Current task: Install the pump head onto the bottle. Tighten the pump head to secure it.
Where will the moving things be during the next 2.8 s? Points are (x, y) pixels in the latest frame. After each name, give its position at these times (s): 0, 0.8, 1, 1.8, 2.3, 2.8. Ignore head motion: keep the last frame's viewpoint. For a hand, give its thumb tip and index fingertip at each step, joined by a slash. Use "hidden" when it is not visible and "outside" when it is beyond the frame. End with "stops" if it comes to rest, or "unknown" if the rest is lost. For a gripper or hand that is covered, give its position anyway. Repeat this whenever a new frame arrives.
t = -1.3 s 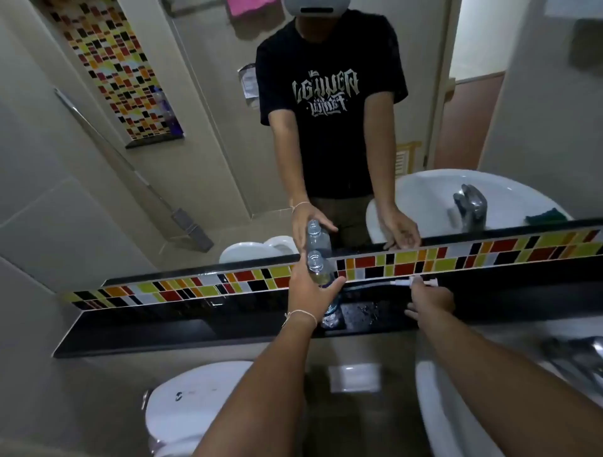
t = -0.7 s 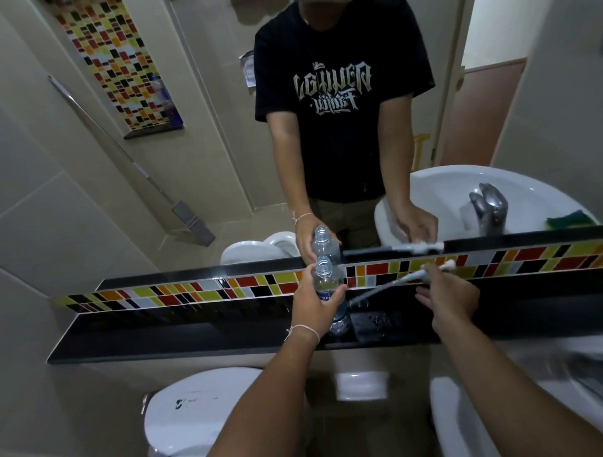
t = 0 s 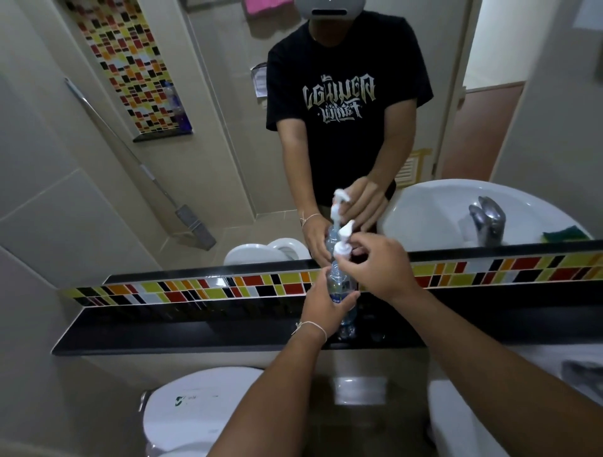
white pump head with dip tube: (344, 242) (335, 256) (332, 260) (335, 267) stops
clear plastic soap bottle: (341, 283) (340, 296) (339, 298) (340, 306) stops
left hand: (359, 294)/(339, 270) (352, 301)/(340, 271) (349, 302)/(339, 268) (346, 313)/(339, 275) (350, 315)/(344, 274) (351, 314)/(342, 270)
right hand: (339, 256)/(345, 248) (330, 269)/(337, 255) (336, 269)/(333, 258) (344, 272)/(335, 269) (336, 280)/(342, 273) (338, 281)/(340, 271)

